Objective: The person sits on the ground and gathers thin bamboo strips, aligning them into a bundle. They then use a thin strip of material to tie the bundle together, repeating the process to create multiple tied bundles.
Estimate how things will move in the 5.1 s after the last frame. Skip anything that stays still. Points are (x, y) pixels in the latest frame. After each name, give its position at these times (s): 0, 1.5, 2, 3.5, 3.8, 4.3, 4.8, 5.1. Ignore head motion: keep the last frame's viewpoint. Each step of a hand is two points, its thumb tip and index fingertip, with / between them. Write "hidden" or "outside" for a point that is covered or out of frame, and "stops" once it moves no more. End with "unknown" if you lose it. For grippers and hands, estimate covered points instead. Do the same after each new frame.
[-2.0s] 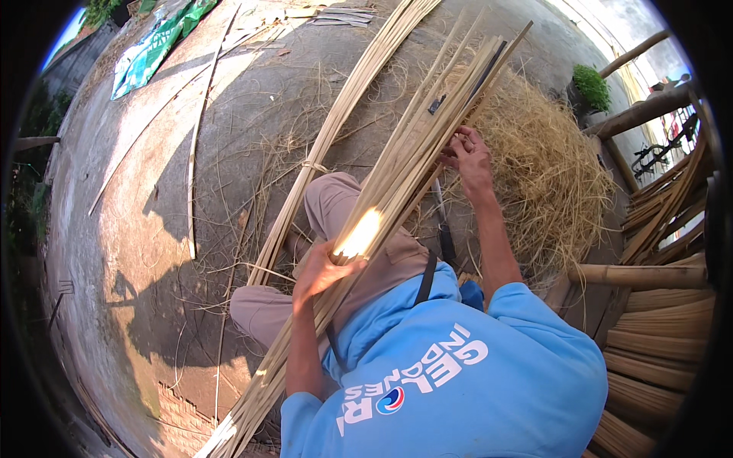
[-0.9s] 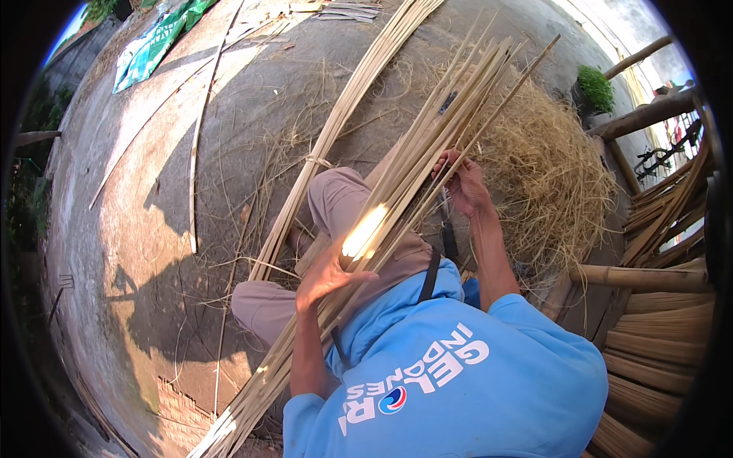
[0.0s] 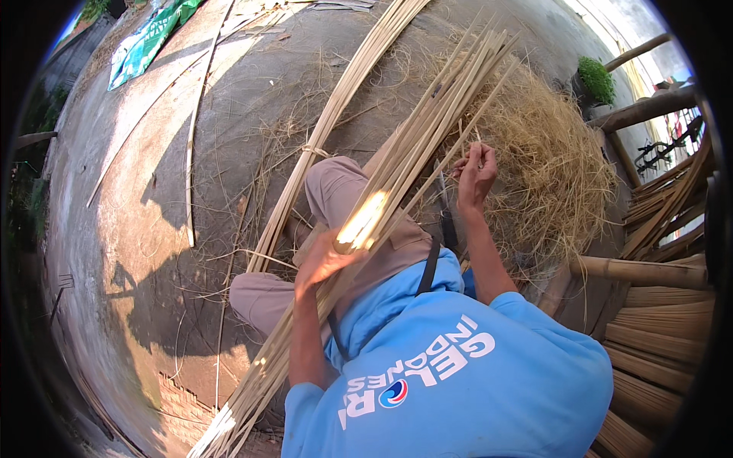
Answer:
loose bundle of long bamboo strips: (363, 224) (357, 228) (355, 231) (352, 245) (355, 239) (358, 232) (355, 232) (309, 233)
left hand: (368, 254)/(361, 239) (350, 252)/(344, 247) (348, 252)/(344, 247) (349, 257)/(350, 244) (358, 249)/(351, 240) (357, 265)/(349, 241) (357, 273)/(353, 249) (344, 229)/(337, 206)
right hand: (470, 141)/(465, 147) (428, 164)/(423, 164) (419, 163)/(412, 161) (418, 158)/(419, 165) (419, 167)/(421, 175) (408, 176)/(426, 197) (398, 163)/(416, 149) (362, 220)/(352, 208)

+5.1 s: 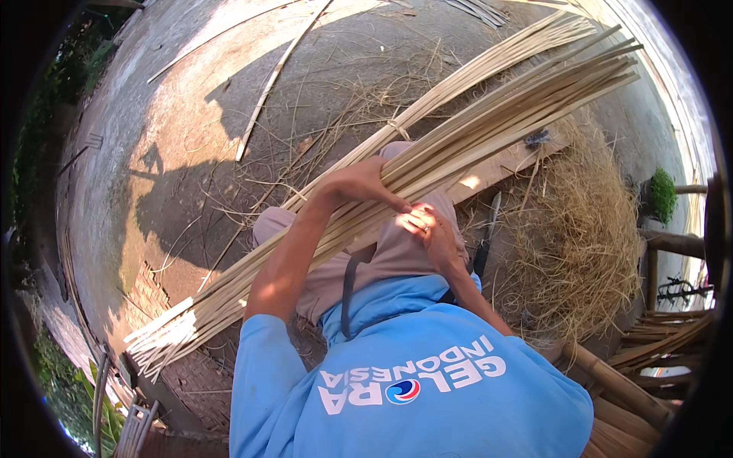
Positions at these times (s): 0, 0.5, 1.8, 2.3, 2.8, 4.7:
loose bundle of long bamboo strips: (372, 200) (328, 226) (296, 262) (297, 282) (382, 244) (354, 209)
left hand: (413, 214)/(413, 190) (486, 177)/(482, 149) (251, 295)/(257, 262) (211, 342)/(202, 308) (191, 363)/(191, 337) (301, 260)/(293, 229)
right hand: (425, 214)/(417, 198) (347, 195)/(341, 190) (494, 124)/(484, 120) (550, 126)/(540, 121) (510, 134)/(500, 136) (420, 148)/(399, 146)

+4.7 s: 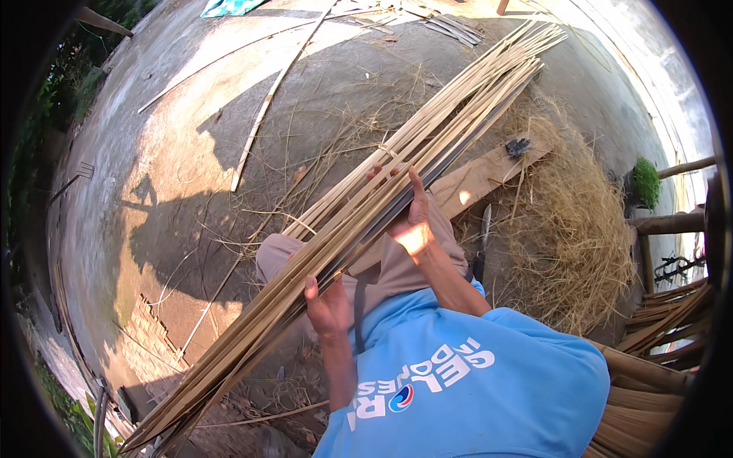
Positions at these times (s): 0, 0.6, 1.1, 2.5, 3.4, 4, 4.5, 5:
loose bundle of long bamboo strips: (357, 229) (368, 213) (359, 224) (342, 247) (317, 293) (308, 292) (324, 295) (318, 309)
left hand: (310, 281)/(298, 253) (184, 401)/(170, 364) (174, 395)/(163, 376) (285, 256)/(285, 238) (311, 307)/(317, 284) (225, 385)/(216, 353) (274, 393)/(263, 356) (243, 366)/(236, 333)
right hand: (414, 166)/(394, 166) (391, 171)/(383, 178) (382, 185)/(371, 189) (440, 121)/(458, 108) (360, 206)/(378, 198) (361, 201)/(385, 199) (373, 218)/(371, 205) (340, 279)/(336, 267)

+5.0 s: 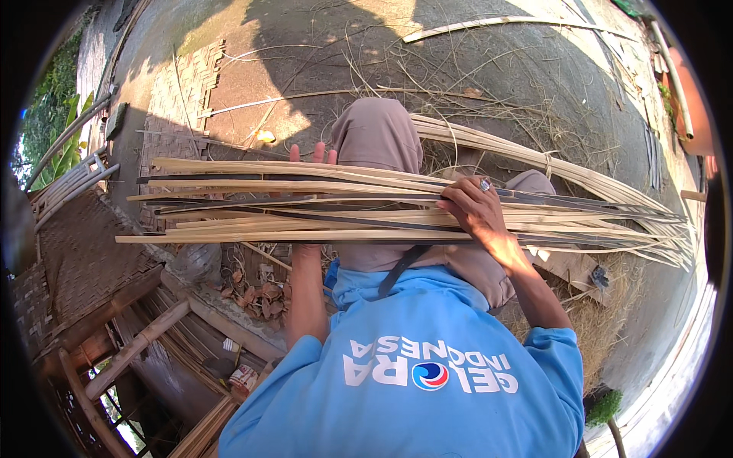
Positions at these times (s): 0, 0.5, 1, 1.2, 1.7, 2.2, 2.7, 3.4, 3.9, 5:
loose bundle of long bamboo strips: (395, 208) (445, 212) (412, 208) (404, 209) (404, 207) (404, 205) (396, 200) (395, 201) (396, 202) (482, 208)
left hand: (268, 182)/(294, 148) (274, 184)/(299, 155) (272, 190)/(294, 161) (276, 183)/(298, 152) (271, 180)/(296, 143) (282, 152)/(304, 174) (281, 155)/(304, 171) (289, 162)/(309, 144) (292, 162)/(309, 145) (287, 152)/(302, 149)
right hand: (439, 209)/(446, 196) (433, 219)/(441, 215) (478, 197)/(482, 189) (483, 194)/(487, 185) (467, 170)/(481, 181) (455, 170)/(466, 169) (462, 163)/(465, 165) (423, 226)/(431, 210) (423, 208)/(428, 194) (361, 191)/(389, 214)

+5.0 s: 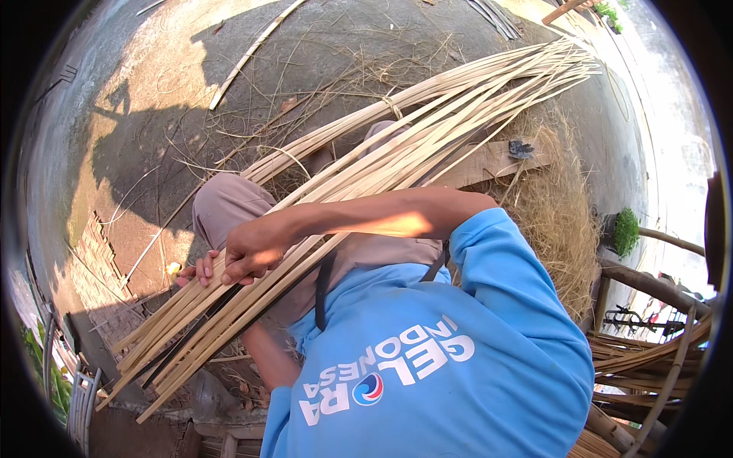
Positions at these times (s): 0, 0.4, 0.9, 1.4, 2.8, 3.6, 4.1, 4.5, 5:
loose bundle of long bamboo strips: (344, 200) (282, 249) (288, 246) (285, 252) (298, 266) (288, 260) (308, 251) (273, 250) (266, 259)
left hand: (180, 280)/(184, 272) (180, 279)/(177, 253) (192, 281)/(204, 258) (189, 289)/(196, 255) (178, 298)/(176, 285) (178, 295)/(175, 290) (178, 294)/(192, 308) (168, 273)/(183, 280) (175, 274)/(184, 274)
right hand: (228, 278)/(263, 275) (283, 224)/(308, 220) (305, 200)/(308, 187) (318, 211)/(318, 203) (313, 210)/(306, 211) (314, 204)/(304, 198) (294, 216)/(310, 218) (296, 227)/(288, 209) (298, 276)/(281, 244)

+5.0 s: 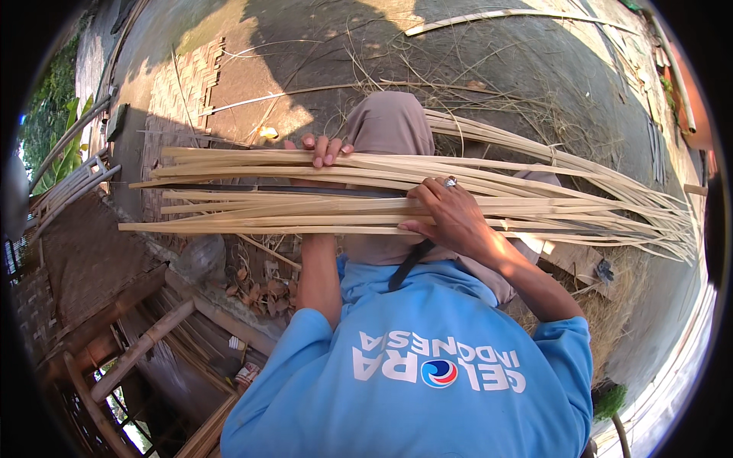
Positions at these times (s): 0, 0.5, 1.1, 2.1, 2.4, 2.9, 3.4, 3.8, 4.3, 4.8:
loose bundle of long bamboo strips: (395, 195) (393, 194) (409, 192) (426, 193) (430, 194) (428, 199) (460, 206) (477, 206) (475, 201) (477, 175)
left hand: (293, 140)/(307, 147) (293, 139)/(310, 144) (294, 140)/(311, 145) (295, 140)/(310, 132) (290, 139)/(309, 129) (290, 139)/(306, 126) (285, 136)/(297, 138) (281, 141)/(295, 151) (271, 120)/(292, 112) (303, 120)/(323, 112)
right hand: (407, 229)/(414, 193) (425, 231)/(422, 195) (423, 222)/(426, 187) (419, 216)/(427, 222) (442, 210)/(446, 200) (432, 219)/(437, 205) (422, 217)/(429, 229) (471, 213)/(473, 203) (518, 212)/(485, 189) (526, 167)/(515, 157)

